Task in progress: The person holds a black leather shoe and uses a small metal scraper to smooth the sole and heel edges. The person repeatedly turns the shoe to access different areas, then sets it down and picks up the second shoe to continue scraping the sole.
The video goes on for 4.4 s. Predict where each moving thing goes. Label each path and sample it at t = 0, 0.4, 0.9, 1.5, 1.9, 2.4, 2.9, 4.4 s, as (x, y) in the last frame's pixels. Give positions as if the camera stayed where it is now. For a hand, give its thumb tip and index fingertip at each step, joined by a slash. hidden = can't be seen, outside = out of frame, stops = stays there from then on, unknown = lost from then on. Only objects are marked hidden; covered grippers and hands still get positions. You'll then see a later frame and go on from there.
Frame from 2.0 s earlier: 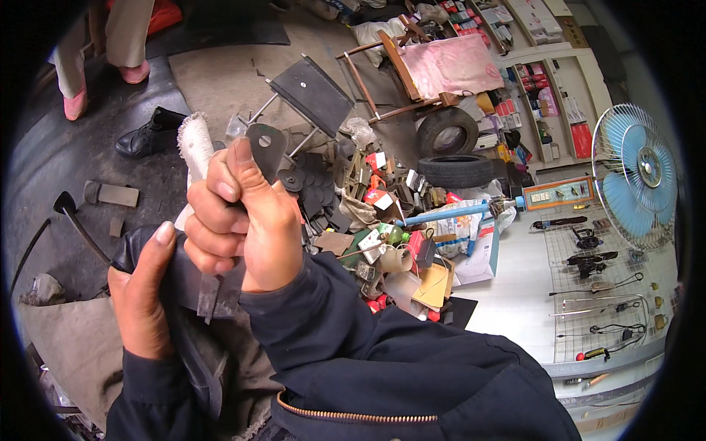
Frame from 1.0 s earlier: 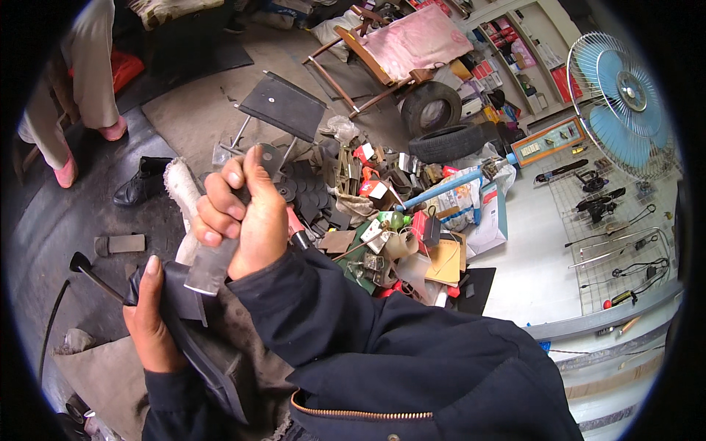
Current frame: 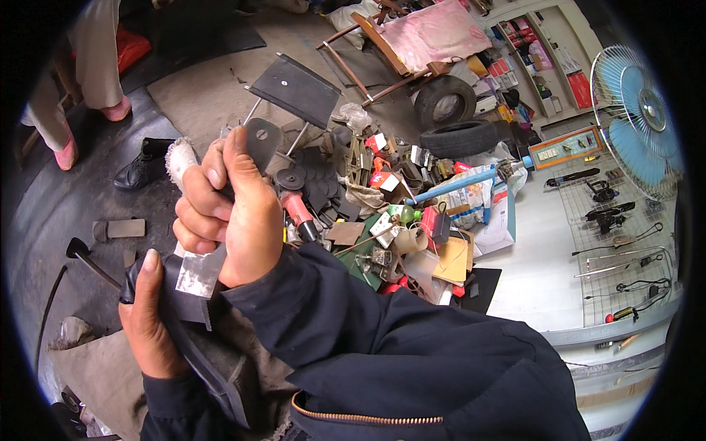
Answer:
black leather ankle boot: (192, 340) (195, 343) (198, 341) (198, 340) (197, 337) (196, 339) (200, 340) (210, 352)
flat metal scraper blade: (228, 209) (229, 223) (235, 234) (244, 237) (238, 221) (240, 239) (249, 245) (250, 322)
left hand: (147, 255)/(159, 267) (151, 259)/(160, 266) (153, 259)/(160, 268) (149, 256)/(160, 266) (149, 252)/(161, 263) (152, 254)/(161, 268) (156, 258)/(163, 266) (163, 297)/(170, 283)
right hand: (254, 126)/(223, 179) (256, 136)/(229, 189) (255, 146)/(235, 205) (274, 148)/(247, 203) (267, 139)/(238, 192) (265, 153)/(240, 213) (272, 164)/(251, 218) (251, 346)/(257, 331)

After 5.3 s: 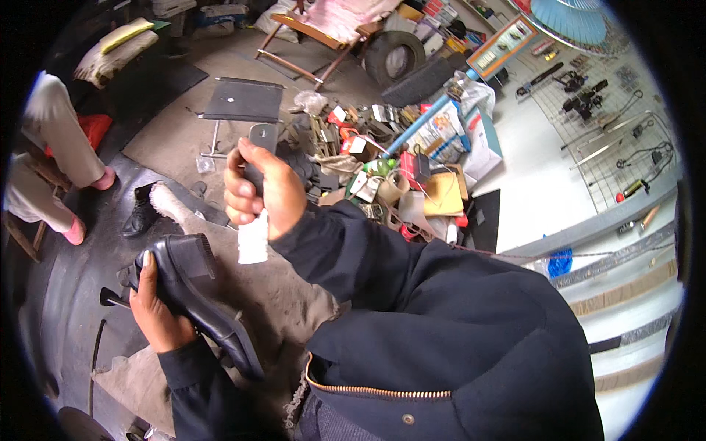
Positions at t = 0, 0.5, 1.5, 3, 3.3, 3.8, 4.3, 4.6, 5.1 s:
black leather ankle boot: (199, 309) (197, 302) (195, 292) (186, 298) (189, 302) (195, 306) (201, 298) (211, 288) (205, 308)
flat metal scraper blade: (257, 194) (219, 191) (221, 180) (197, 181) (197, 181) (208, 189) (237, 182) (236, 189) (201, 219)
left hand: (147, 256)/(155, 253) (146, 251)/(154, 250) (143, 244)/(151, 244) (146, 253)/(158, 246) (148, 254)/(161, 243) (153, 250)/(160, 244) (148, 246)/(157, 239) (156, 251)/(158, 247) (156, 296)/(167, 278)
right hand: (248, 139)/(238, 170) (216, 137)/(207, 154) (225, 124)/(211, 143) (191, 131)/(177, 160) (193, 131)/(177, 159) (207, 139)/(187, 171) (220, 143)/(215, 180) (215, 212)/(226, 218) (192, 244)/(204, 247)

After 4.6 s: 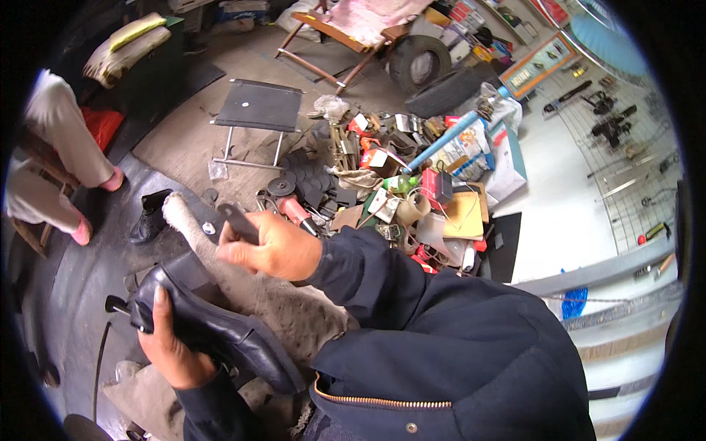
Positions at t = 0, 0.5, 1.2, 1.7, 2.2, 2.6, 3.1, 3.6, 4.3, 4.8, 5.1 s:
black leather ankle boot: (215, 329) (209, 349) (196, 347) (145, 370) (190, 354) (162, 319) (160, 294) (148, 275) (143, 285) stops
flat metal scraper blade: (240, 229) (204, 255) (187, 253) (244, 272) (258, 288) (270, 269) (212, 237) (201, 225) (541, 321) (484, 300) (347, 333)
left hand: (157, 291)/(159, 283) (158, 339)/(170, 315) (147, 331)/(163, 308) (172, 374)/(130, 353) (209, 387)/(192, 361) (201, 347)/(187, 332) (175, 320)/(181, 311) (149, 297)/(147, 286) (156, 302)/(149, 292) (163, 315)/(151, 302) (161, 305)/(147, 291)
right hand: (217, 256)/(230, 260) (194, 284)/(207, 283) (172, 278)/(184, 286) (201, 290)/(181, 292) (253, 331)/(229, 308) (235, 260)/(224, 275) (204, 193)/(182, 198) (187, 187)/(173, 187) unknown

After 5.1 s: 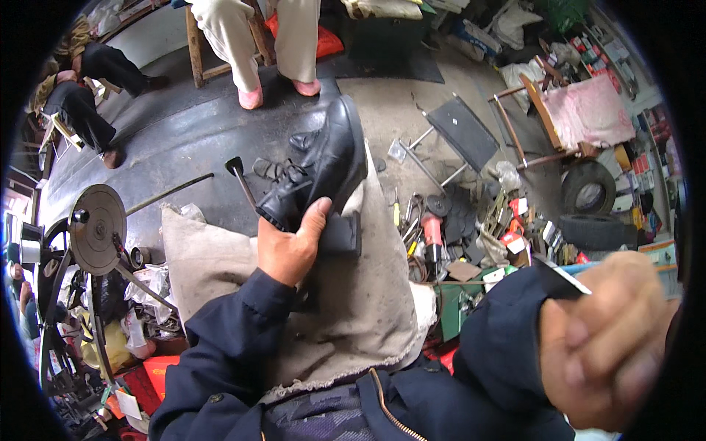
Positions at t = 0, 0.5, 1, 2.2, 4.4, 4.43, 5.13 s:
black leather ankle boot: (320, 176) (336, 156) (331, 159) (332, 153) (340, 159) stops
flat metal scraper blade: (574, 289) (422, 179) (414, 169) (411, 164) (413, 175) stops
left hand: (327, 200)/(322, 181) (335, 195)/(335, 174) (334, 183)/(337, 175) (336, 184)/(339, 170) (343, 182)/(343, 172) stops

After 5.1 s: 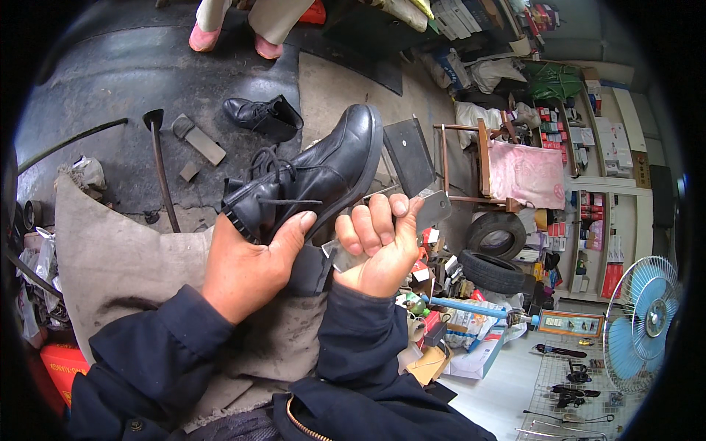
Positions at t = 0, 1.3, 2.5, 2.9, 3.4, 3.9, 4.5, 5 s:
flat metal scraper blade: (386, 233) (385, 235) (384, 249) (379, 253) (379, 255) (382, 242) (375, 248) (379, 254)
right hand: (430, 201)/(404, 208) (440, 197)/(414, 209) (437, 212)/(411, 228) (430, 213)/(410, 231) (430, 218)/(411, 235) (435, 207)/(415, 219) (433, 214)/(408, 228) (436, 220)/(411, 232)

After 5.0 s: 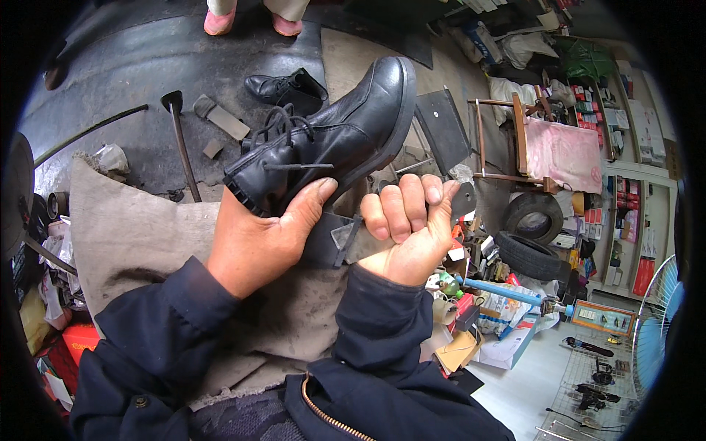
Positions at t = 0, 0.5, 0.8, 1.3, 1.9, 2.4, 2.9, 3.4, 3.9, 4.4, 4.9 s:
flat metal scraper blade: (403, 222) (406, 226) (402, 221) (404, 225) (408, 219) (405, 217) (416, 237) (423, 200) (419, 186) (416, 182) (420, 173)
left hand: (331, 184)/(331, 161) (329, 185)/(330, 162) (331, 185)/(331, 162) (329, 184)/(329, 164) (333, 178)/(331, 157) (334, 172)/(331, 149) (331, 164)/(333, 145) (328, 174)/(335, 147) (325, 171)/(331, 145) (322, 166)/(327, 148) (320, 167)/(328, 145)
right hand: (467, 185)/(438, 197) (473, 196)/(440, 207) (464, 184)/(438, 198) (465, 185)/(437, 200) (473, 185)/(441, 197) (470, 179)/(437, 194) (463, 195)/(436, 219) (482, 174)/(458, 187) (483, 162)/(451, 170) (478, 153)/(448, 162) (486, 151)/(447, 156)

